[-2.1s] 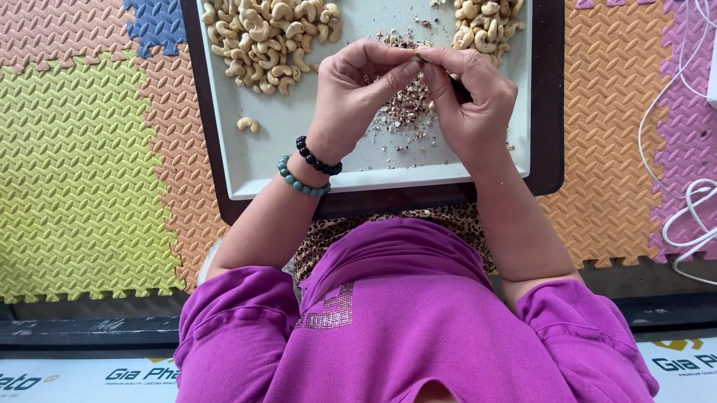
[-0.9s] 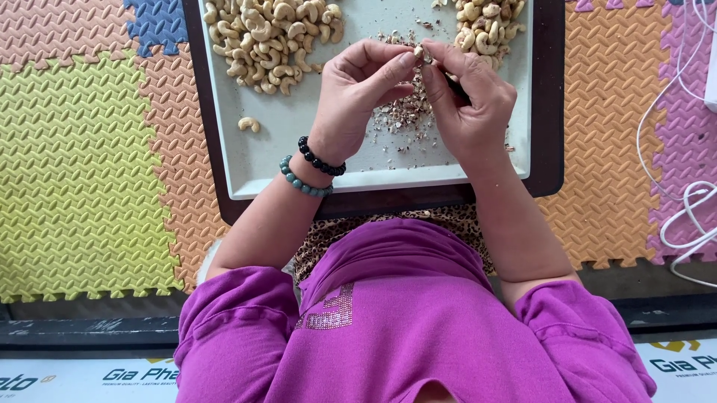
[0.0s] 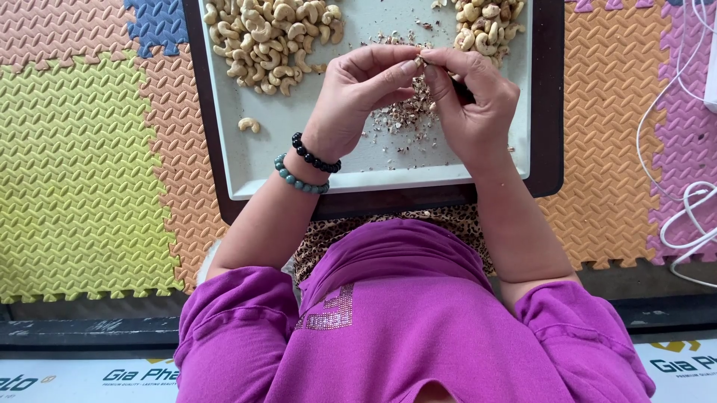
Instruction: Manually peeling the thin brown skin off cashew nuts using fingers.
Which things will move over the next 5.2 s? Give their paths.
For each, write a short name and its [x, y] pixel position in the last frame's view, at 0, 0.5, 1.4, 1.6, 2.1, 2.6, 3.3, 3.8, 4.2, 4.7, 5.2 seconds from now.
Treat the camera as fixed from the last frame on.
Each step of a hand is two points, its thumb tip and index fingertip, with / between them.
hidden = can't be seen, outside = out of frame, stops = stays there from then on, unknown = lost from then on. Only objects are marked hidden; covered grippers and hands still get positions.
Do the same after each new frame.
small black-handled peeling knife: [460, 90] [453, 91] [454, 89] [453, 89] [460, 91] [503, 64] [498, 67] [469, 74] [464, 83] stops
cashew nut: hidden hidden hidden hidden hidden hidden hidden [427, 40] [418, 45] [418, 52] [415, 52]
left hand: [405, 71]/[413, 54] [410, 71]/[408, 47] [400, 61]/[409, 41] [400, 66]/[411, 46] [406, 73]/[417, 54] [321, 32]/outside [426, 9]/outside [418, 63]/[425, 24] [418, 73]/[420, 29] [417, 80]/[418, 37] [414, 72]/[420, 35]
right hand: [424, 69]/[427, 55] [420, 67]/[422, 47] [420, 70]/[424, 47] [419, 71]/[423, 48] [422, 70]/[425, 58] [472, 43]/[486, 15] [474, 40]/[478, 7] [432, 59]/[439, 27] [428, 70]/[435, 39] [427, 66]/[430, 50] [421, 71]/[432, 42]

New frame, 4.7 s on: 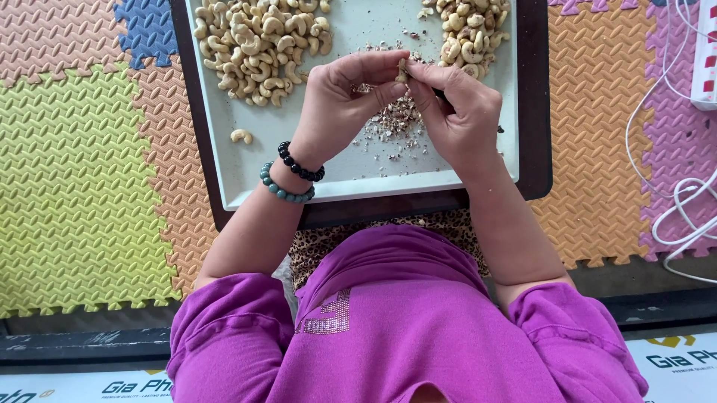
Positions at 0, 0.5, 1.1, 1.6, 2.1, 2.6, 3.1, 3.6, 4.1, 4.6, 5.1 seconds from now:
cashew nut: [402, 71] [399, 70] [391, 65] [394, 72] [399, 70] [397, 63] [394, 61] [397, 65] [396, 58] [389, 60] [393, 68]
left hand: [403, 96]/[401, 57] [399, 88]/[402, 55] [390, 86]/[388, 51] [395, 97]/[393, 58] [394, 89]/[398, 56] [390, 84]/[392, 45] [385, 75]/[392, 43] [391, 74]/[395, 59] [389, 75]/[391, 54] [379, 66]/[386, 39] [384, 73]/[391, 49]
right hand: [411, 83]/[413, 68] [405, 88]/[415, 60] [403, 88]/[407, 60] [405, 83]/[406, 70] [410, 80]/[410, 60] [413, 81]/[417, 55] [415, 77]/[421, 51] [409, 79]/[406, 61] [412, 79]/[416, 51] [404, 90]/[405, 61] [406, 83]/[405, 63]

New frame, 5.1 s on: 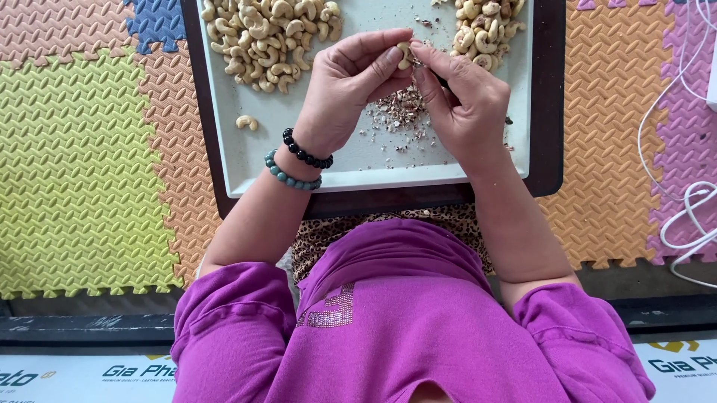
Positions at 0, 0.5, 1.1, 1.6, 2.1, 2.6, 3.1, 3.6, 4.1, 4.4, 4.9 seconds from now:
small black-handled peeling knife: [446, 85] [452, 85] [449, 89] [448, 89] [444, 88] [457, 89] [461, 86] [457, 86] [473, 78] [473, 73] [507, 62]
left hand: [394, 60]/[403, 34] [397, 62]/[406, 41] [396, 62]/[407, 43] [390, 61]/[404, 41] [392, 59]/[401, 37] [389, 56]/[403, 35] [390, 62]/[408, 40] [391, 65]/[410, 43] [260, 1]/[255, 10] [318, 8]/[313, 3] [345, 15]/outside
right hand: [417, 71]/[417, 49] [419, 66]/[420, 48] [415, 71]/[415, 59] [413, 76]/[420, 50] [412, 77]/[414, 53] [419, 72]/[425, 46] [422, 71]/[428, 50] [420, 71]/[419, 55] [439, 54]/[439, 38] [442, 50]/[445, 35] [479, 34]/[483, 21]

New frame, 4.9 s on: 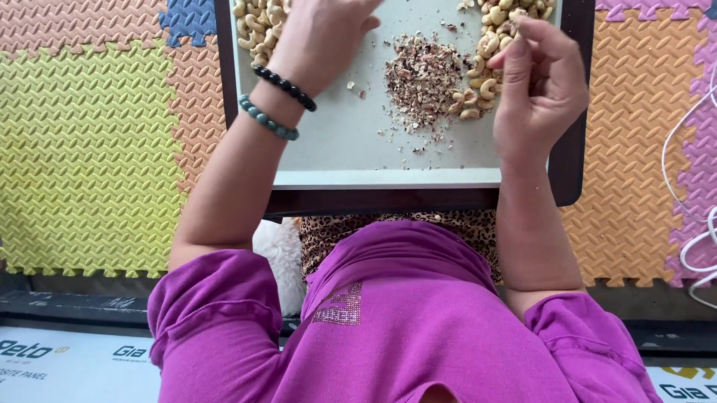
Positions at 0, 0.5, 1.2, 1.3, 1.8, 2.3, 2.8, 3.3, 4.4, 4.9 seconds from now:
small black-handled peeling knife: [538, 69] [551, 70] [485, 86] [482, 85] [476, 87] [475, 79] [477, 80] [478, 83] [485, 80] [480, 87]
left hand: [375, 13]/outside [460, 108]/[454, 89] [435, 65]/[442, 35] [436, 67]/[442, 31] [434, 65]/[442, 38] [434, 66]/[440, 39] [435, 67]/[441, 38] [439, 73]/[442, 44] [436, 73]/[442, 45] [434, 76]/[433, 58]
right hand: [511, 40]/[518, 28] [533, 39]/[539, 22] [453, 64]/[459, 37] [453, 62]/[459, 38] [445, 60]/[448, 41] [449, 59]/[453, 34] [450, 59]/[456, 38] [451, 55]/[452, 40] [453, 54]/[457, 36] [454, 59]/[453, 43]

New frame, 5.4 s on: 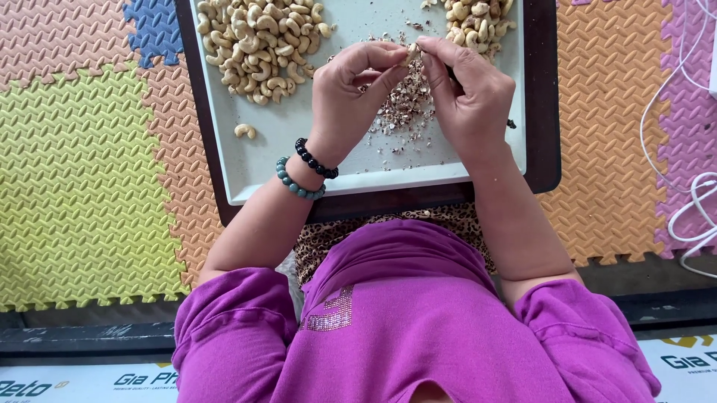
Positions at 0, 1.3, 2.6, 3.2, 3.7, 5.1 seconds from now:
cashew nut: [411, 53] [400, 54] [402, 61] [397, 56] [401, 63] [403, 59]
left hand: [405, 74]/[402, 64] [404, 79]/[398, 38] [397, 81]/[401, 39] [398, 78]/[390, 40] [395, 82]/[398, 47] [396, 75]/[404, 35]
right hand: [423, 57]/[423, 40] [408, 76]/[415, 48] [413, 63]/[415, 49] [409, 73]/[412, 51] [410, 76]/[412, 57] [422, 61]/[420, 44]

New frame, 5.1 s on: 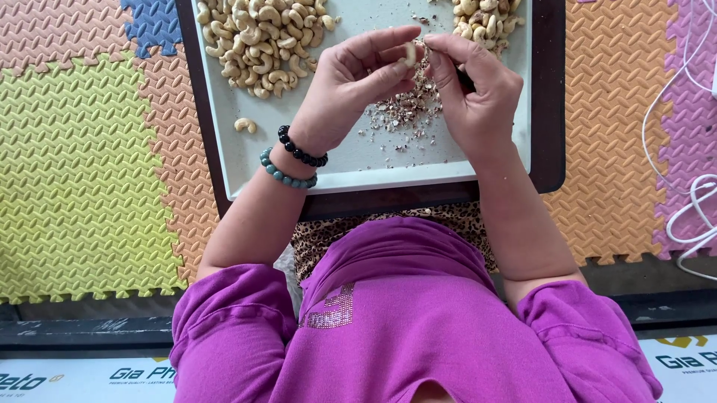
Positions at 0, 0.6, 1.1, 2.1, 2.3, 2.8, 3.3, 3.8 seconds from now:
small black-handled peeling knife: [463, 79] [457, 79] [450, 85] [452, 82] [447, 77] [454, 82] stops
left hand: [403, 71]/[412, 29] [400, 68]/[412, 32] [398, 61]/[407, 30] [406, 69]/[415, 36] [404, 71]/[411, 36] [393, 58]/[408, 47] [391, 55]/[407, 36] [394, 62]/[407, 41]
right hand: [430, 56]/[428, 39] [427, 57]/[425, 42] [422, 61]/[417, 44] [412, 71]/[425, 39] [417, 66]/[420, 38] [416, 61]/[414, 47] [418, 63]/[422, 35] [422, 58]/[419, 41]

